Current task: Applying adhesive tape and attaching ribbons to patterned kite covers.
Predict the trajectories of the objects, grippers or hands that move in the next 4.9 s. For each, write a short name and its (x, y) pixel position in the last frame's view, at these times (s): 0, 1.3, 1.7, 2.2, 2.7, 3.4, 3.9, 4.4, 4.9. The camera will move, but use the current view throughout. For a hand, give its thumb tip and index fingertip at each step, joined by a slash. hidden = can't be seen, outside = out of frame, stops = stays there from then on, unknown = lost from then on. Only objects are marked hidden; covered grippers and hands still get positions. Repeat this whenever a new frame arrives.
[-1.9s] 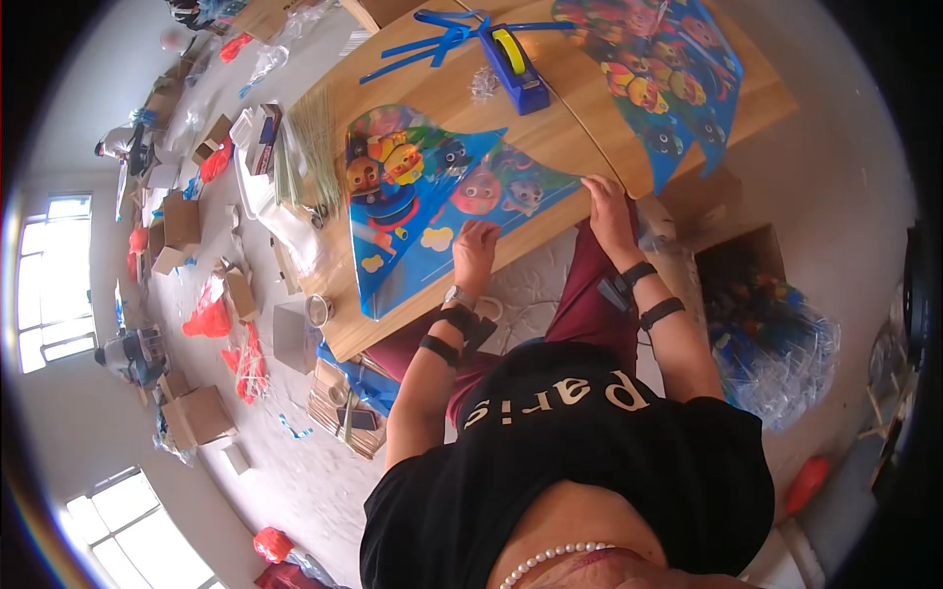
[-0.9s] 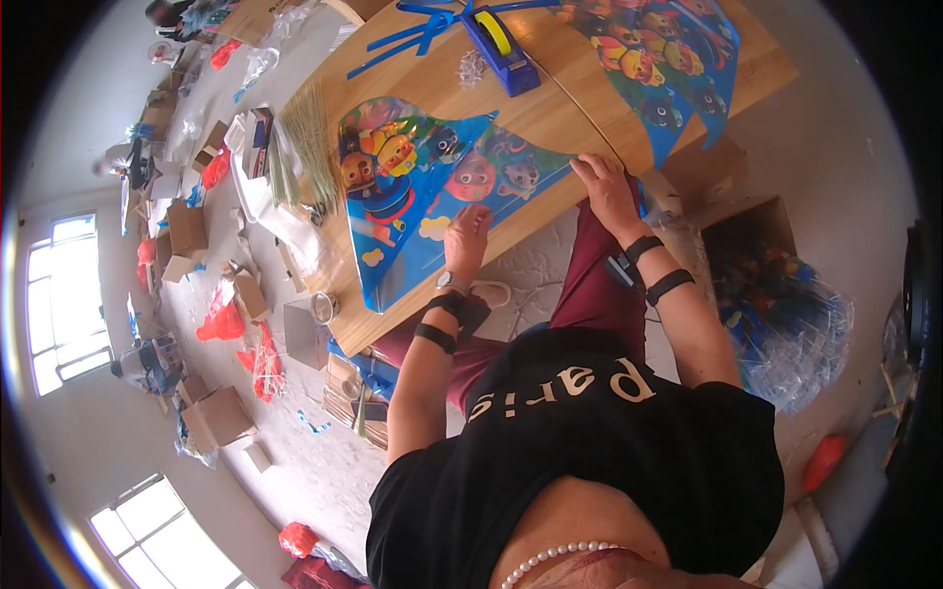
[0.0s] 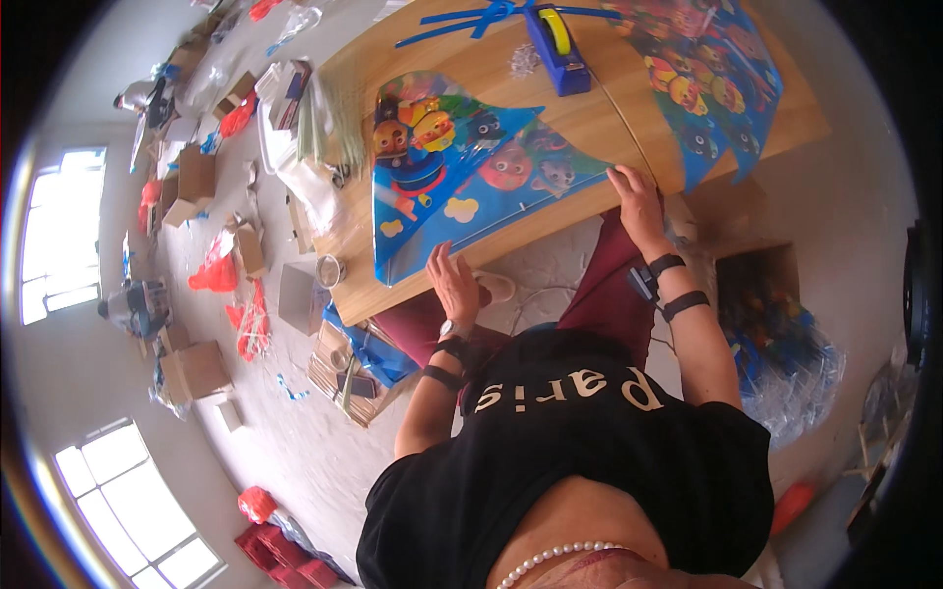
left hand: (461, 258)/(448, 241) (467, 270)/(446, 249) (467, 264)/(447, 243) (561, 100)/(565, 102) (556, 87)/(566, 92) (573, 76)/(574, 82) (570, 73)/(568, 80) (478, 114)/(478, 111) (416, 259)/(417, 258)
right hand: (626, 191)/(612, 170) (627, 188)/(615, 166) (622, 178)/(613, 158) (575, 66)/(580, 68) (580, 90)/(584, 94) (639, 282)/(638, 282) (642, 297)/(640, 296) (665, 253)/(668, 254) (628, 201)/(627, 197)

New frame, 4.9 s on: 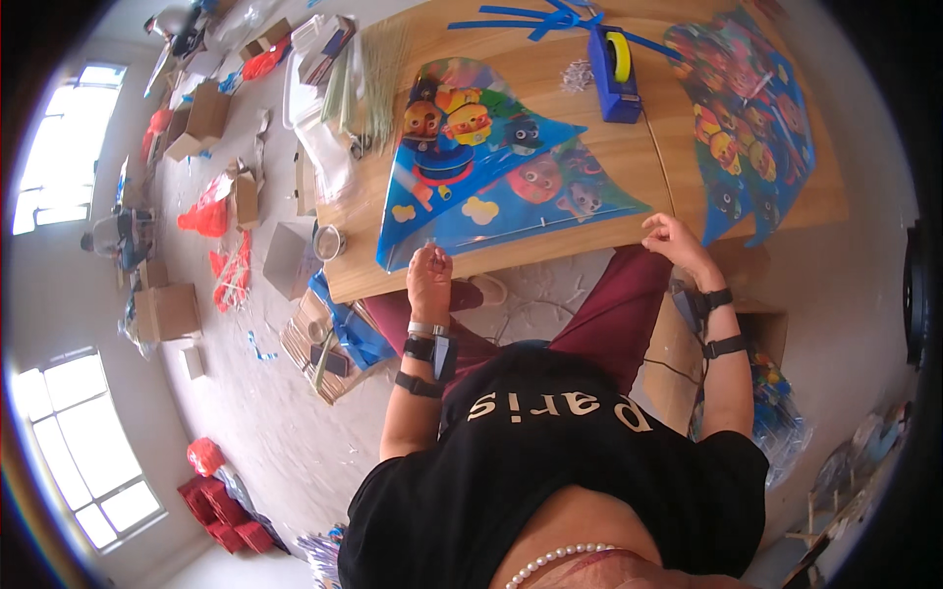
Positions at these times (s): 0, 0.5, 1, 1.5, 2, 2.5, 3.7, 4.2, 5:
left hand: (422, 249)/(424, 247) (427, 255)/(428, 251) (436, 253)/(431, 253) (439, 252)/(426, 254) (441, 251)/(430, 254) (446, 250)/(432, 251) (445, 252)/(433, 248) (501, 278)/(490, 239) (502, 279)/(489, 239)
right hand: (647, 240)/(647, 236) (649, 210)/(649, 213) (642, 204)/(646, 202) (643, 202)/(647, 190) (645, 202)/(650, 191) (644, 202)/(649, 192) stops

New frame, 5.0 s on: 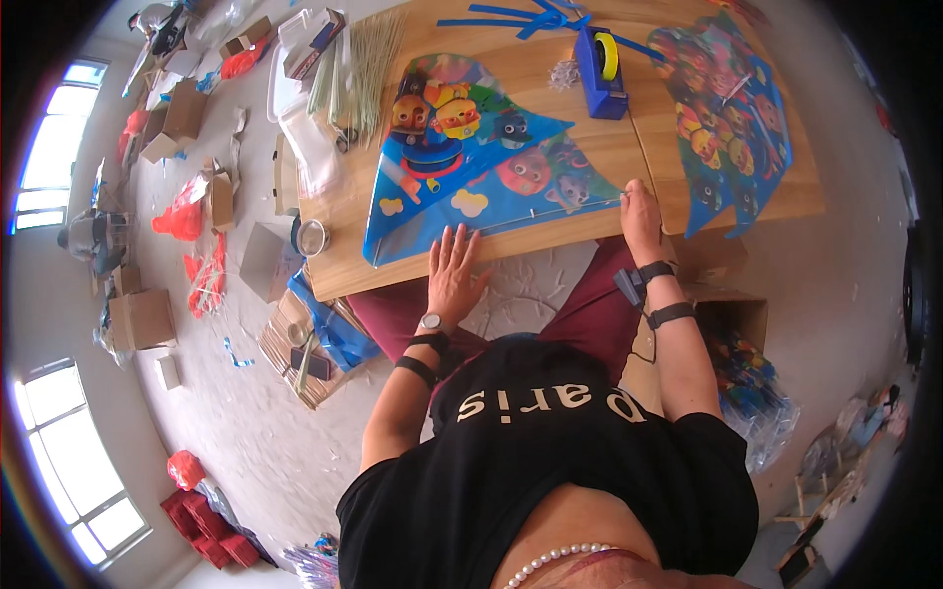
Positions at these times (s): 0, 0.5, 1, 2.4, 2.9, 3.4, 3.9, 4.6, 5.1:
left hand: (489, 273)/(477, 232) (487, 273)/(478, 231) (485, 271)/(477, 231) (459, 267)/(462, 243) (515, 250)/(508, 225) (516, 252)/(509, 227) (516, 251)/(509, 227) (513, 250)/(506, 223) (531, 254)/(537, 228)
right hand: (623, 196)/(630, 191) (624, 196)/(633, 190) (624, 198)/(628, 188) (631, 201)/(625, 190) (630, 99)/(631, 97) (623, 90)/(622, 94) (623, 107)/(622, 112) (601, 147)/(600, 154) (565, 204)/(553, 214)

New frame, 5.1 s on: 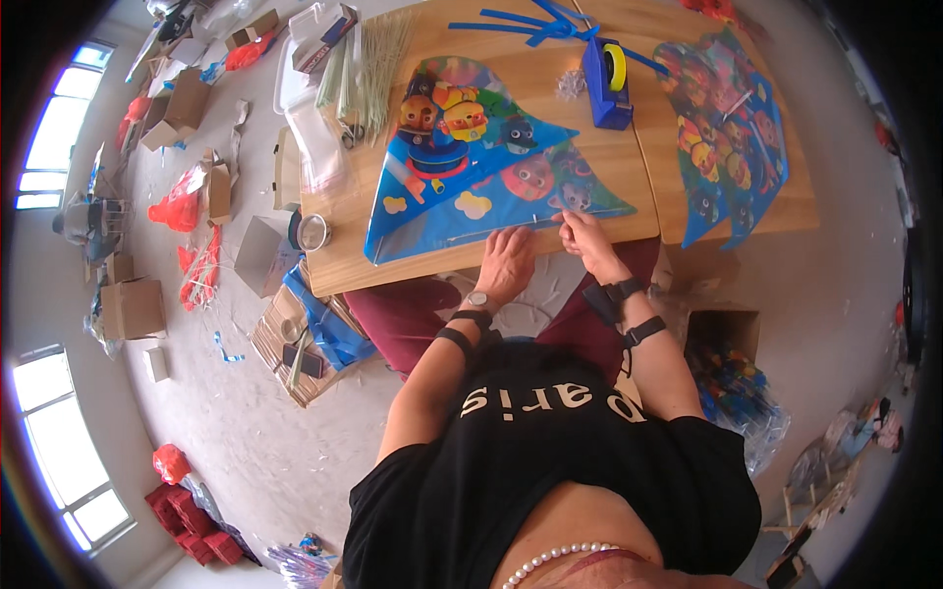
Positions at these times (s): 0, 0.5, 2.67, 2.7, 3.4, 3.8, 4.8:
left hand: (531, 259)/(538, 233) (532, 260)/(538, 232) (537, 261)/(546, 229) (534, 261)/(544, 230) (491, 242)/(481, 215) stops
right hand: (566, 211)/(554, 220) (560, 211)/(548, 222) (543, 211)/(557, 205) (544, 211)/(557, 205) (624, 101)/(627, 105) (630, 102)/(628, 108) (628, 123)/(628, 130)

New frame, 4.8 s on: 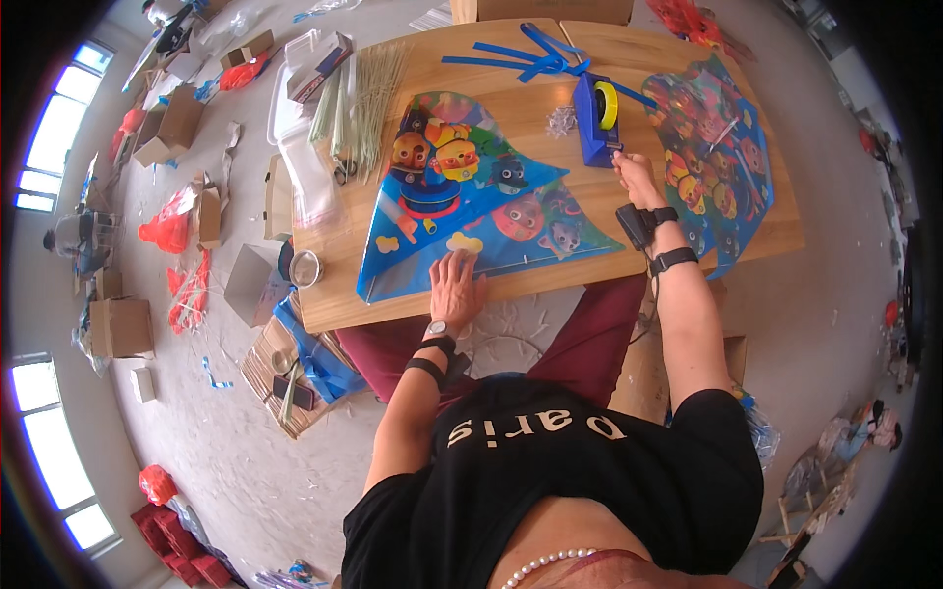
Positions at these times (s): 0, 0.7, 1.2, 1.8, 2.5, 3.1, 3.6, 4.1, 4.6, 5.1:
blue cartoon-print kite cover: (469, 205) (469, 205) (469, 205) (469, 205) (469, 205) (469, 205) (484, 206) (491, 229) (523, 157) (515, 206)
left hand: (494, 275)/(487, 248) (522, 296)/(530, 272) (523, 297)/(528, 273) (530, 296)/(538, 266) (532, 296)/(539, 265) (533, 294)/(540, 263) (524, 264)/(530, 241) (416, 187)/(425, 164) (286, 148)/(278, 140) (374, 173)/(366, 173)
right hand: (639, 158)/(639, 166) (559, 247)/(550, 255) (551, 249)/(541, 255) (551, 247)/(540, 255) (538, 246)/(546, 237) (545, 237)/(552, 234) (554, 258)/(557, 244) (562, 292)/(566, 276) (720, 235)/(720, 228) (700, 149)/(694, 139)

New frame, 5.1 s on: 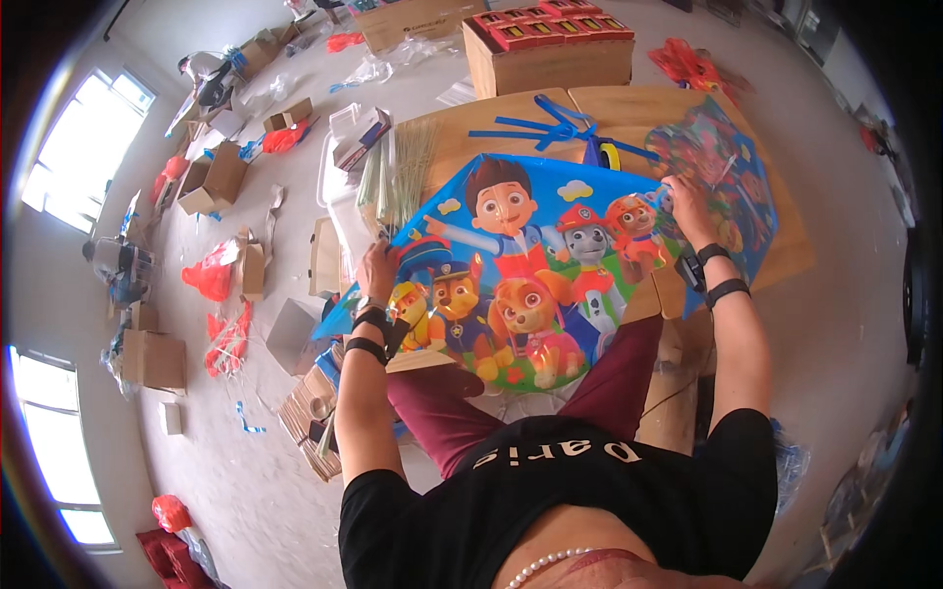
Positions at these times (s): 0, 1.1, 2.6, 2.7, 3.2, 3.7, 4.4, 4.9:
blue cartoon-print kite cover: (519, 268) (494, 264) (502, 266) stops
left hand: (397, 249)/(390, 249) (485, 306)/(473, 282) (402, 313)/(384, 307) (376, 316)/(359, 311) (480, 217)/(477, 217) (567, 149)/(557, 141) (585, 140)/(575, 129) (569, 134)/(554, 132)
right hand: (672, 191)/(666, 183) (550, 234)/(555, 236) (540, 301)/(527, 277) (541, 300)/(528, 276) (536, 313)/(526, 286) (531, 314)/(522, 288) unknown

